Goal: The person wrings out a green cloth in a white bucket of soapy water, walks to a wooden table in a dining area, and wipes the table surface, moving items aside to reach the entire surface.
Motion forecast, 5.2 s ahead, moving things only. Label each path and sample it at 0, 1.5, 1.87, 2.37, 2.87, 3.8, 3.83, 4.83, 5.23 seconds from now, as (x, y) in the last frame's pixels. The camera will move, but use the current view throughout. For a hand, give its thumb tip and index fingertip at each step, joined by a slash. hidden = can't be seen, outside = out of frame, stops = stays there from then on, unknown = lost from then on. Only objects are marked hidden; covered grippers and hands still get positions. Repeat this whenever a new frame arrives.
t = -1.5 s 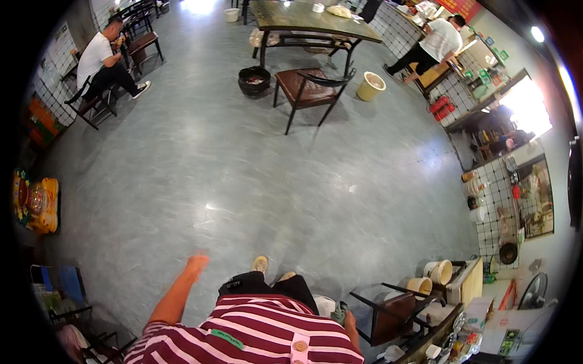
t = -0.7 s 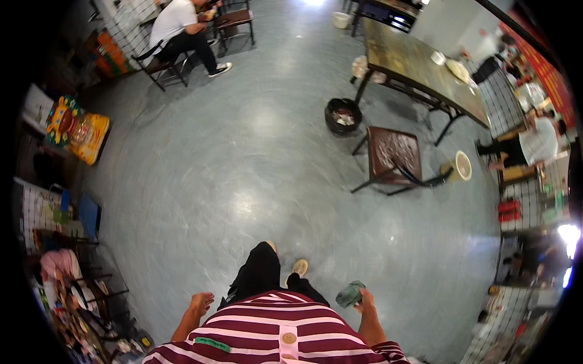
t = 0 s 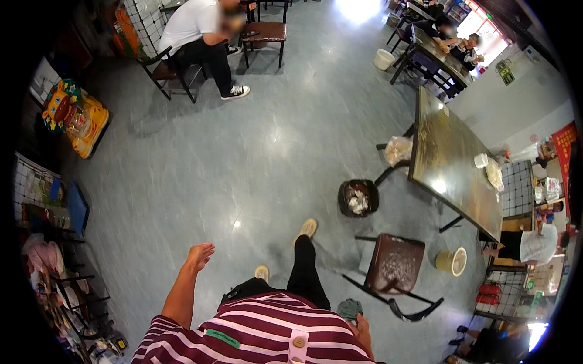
green cloth: (349, 310) (344, 19) (352, 19) (362, 9) outside outside outside (423, 4) (413, 13)
left hand: (207, 246)/(211, 245) (346, 21)/(352, 25) (353, 16)/(353, 19) (348, 3)/(352, 7) outside outside outside (398, 0)/(397, 3) (407, 9)/(405, 8)
right hand: (359, 313)/(357, 312) (347, 19)/(347, 16) (352, 16)/(349, 19) (374, 10)/(373, 11) outside outside outside (418, 2)/(420, 4) (410, 11)/(412, 12)

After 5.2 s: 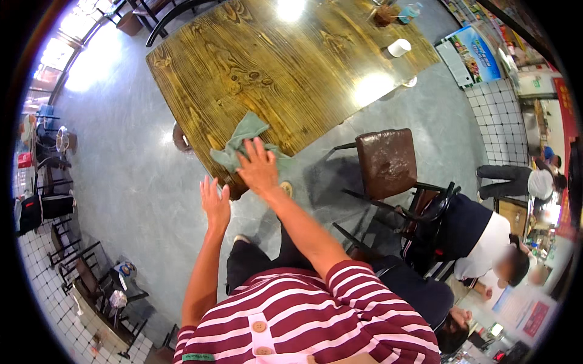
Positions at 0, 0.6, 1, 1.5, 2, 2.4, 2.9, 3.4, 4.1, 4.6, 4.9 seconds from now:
green cloth: (246, 144) (337, 86) (369, 83) (413, 62) (414, 57) (423, 56) (389, 59) (371, 34) (313, 67) (342, 18) (318, 6)
white tissue roll: (399, 47) (399, 47) (399, 47) (399, 47) (408, 31) (417, 34) stops
left hand: (226, 189)/(215, 180) (251, 147)/(229, 132) (238, 154)/(218, 139) (392, 61)/(390, 33) (408, 38)/(408, 22) (415, 46)/(412, 26) (390, 54)/(386, 44) (386, 33)/(379, 23) (324, 73)/(307, 62) (354, 19)/(349, 11) (319, 2)/outside
right hand: (240, 169)/(240, 153) (311, 99)/(319, 88) (369, 99)/(375, 87) (415, 72)/(419, 64) (398, 61)/(401, 52) (412, 56)/(415, 48) (370, 70)/(376, 56) (372, 46)/(375, 34) (324, 86)/(312, 75) (339, 28)/(344, 14) (307, 16)/(306, 3)

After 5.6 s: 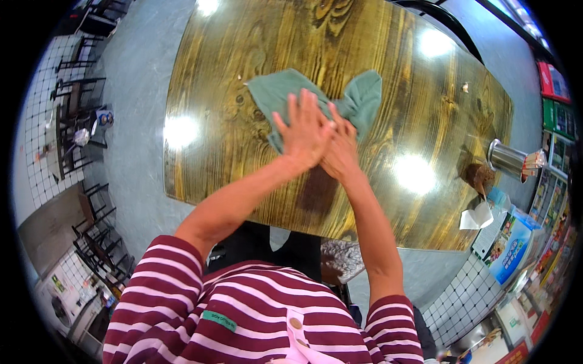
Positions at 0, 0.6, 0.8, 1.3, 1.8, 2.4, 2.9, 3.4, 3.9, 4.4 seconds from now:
green cloth: (314, 105) (298, 156) (262, 106) (291, 160) (320, 155) (404, 42) (329, 17) (439, 98) (359, 142) (340, 182)
left hand: (330, 124)/(311, 96) (300, 169)/(299, 137) (258, 108)/(246, 80) (306, 193)/(300, 162) (241, 107)/(229, 85) (242, 109)/(228, 87) (239, 108)/(228, 85) (237, 105)/(226, 82) (246, 104)/(235, 82) (203, 124)/(199, 102)
right hand: (313, 142)/(312, 113) (273, 177)/(286, 153) (248, 122)/(245, 97) (292, 197)/(298, 176) (283, 157)/(293, 135) (382, 17)/(396, 12) (306, 14)/outside (426, 82)/(438, 77) (328, 133)/(343, 121) (338, 146)/(358, 152)

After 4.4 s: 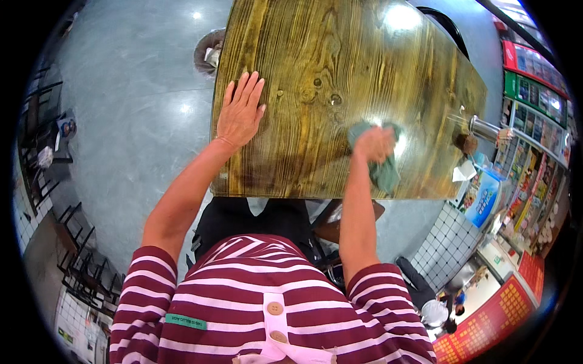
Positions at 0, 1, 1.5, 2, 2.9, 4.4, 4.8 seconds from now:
green cloth: (377, 155) (342, 168) (391, 139) (316, 122) (326, 101) (280, 118) (276, 1)
left hand: (261, 104)/(262, 79) (263, 97)/(264, 73) (261, 95)/(263, 73) (262, 99)/(264, 75) (207, 80)/(216, 59) (194, 60)/(201, 53) (193, 37)/(201, 31)
right hand: (377, 125)/(388, 129) (322, 158)/(326, 144) (380, 140)/(387, 128) (292, 112)/(296, 97) (313, 92)/(336, 88) (276, 114)/(298, 111) (267, 2)/outside

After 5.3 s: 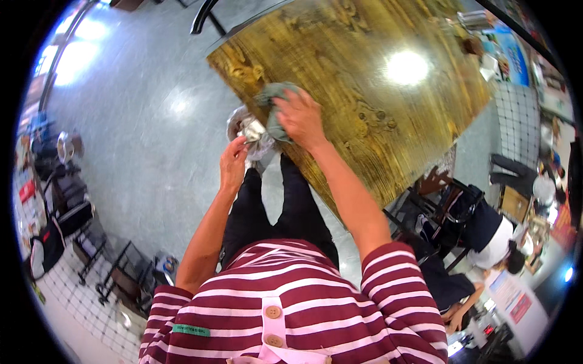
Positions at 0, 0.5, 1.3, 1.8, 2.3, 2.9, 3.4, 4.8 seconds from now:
green cloth: (278, 107) (380, 163) (355, 0) (272, 94) (231, 137) (261, 159) (382, 189) (269, 148)
left hand: (243, 152)/(243, 139) (263, 70)/(255, 48) (259, 78)/(250, 54) (261, 69)/(256, 52) (179, 100)/(189, 97) (249, 137)/(262, 127) (259, 148)/(265, 146) (221, 141)/(228, 141)
right hand: (279, 115)/(277, 101) (365, 161)/(383, 159) (336, 7)/outside (264, 126)/(261, 106) (241, 132)/(245, 121) (291, 164)/(285, 151) (368, 197)/(380, 194) (302, 142)/(299, 135)

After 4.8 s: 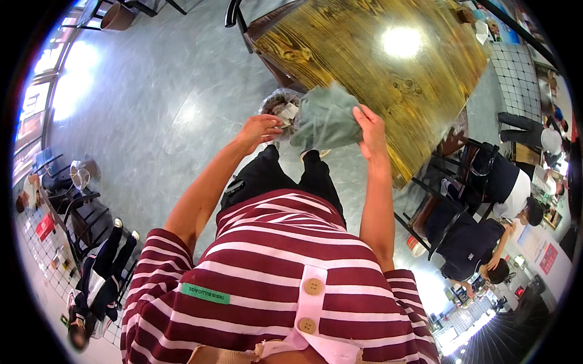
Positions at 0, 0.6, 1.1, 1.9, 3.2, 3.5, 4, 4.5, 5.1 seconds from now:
green cloth: (328, 118) (378, 113) (289, 81) (393, 126) (450, 84) (453, 78) (394, 106) (433, 49) (387, 37)
left hand: (274, 121)/(279, 121) (295, 103)/(297, 103) (245, 116)/(249, 117) (351, 107)/(355, 100) (462, 73)/(464, 66) (454, 84)/(459, 75) (389, 124)/(394, 107) (431, 55)/(435, 44) (381, 56)/(381, 36)
right hand: (358, 109)/(352, 104) (371, 118)/(393, 115) (300, 100)/(294, 95) (385, 139)/(407, 131) (463, 75)/(467, 75) (453, 86)/(462, 85) (393, 123)/(403, 110) (434, 56)/(442, 51) (387, 54)/(398, 42)

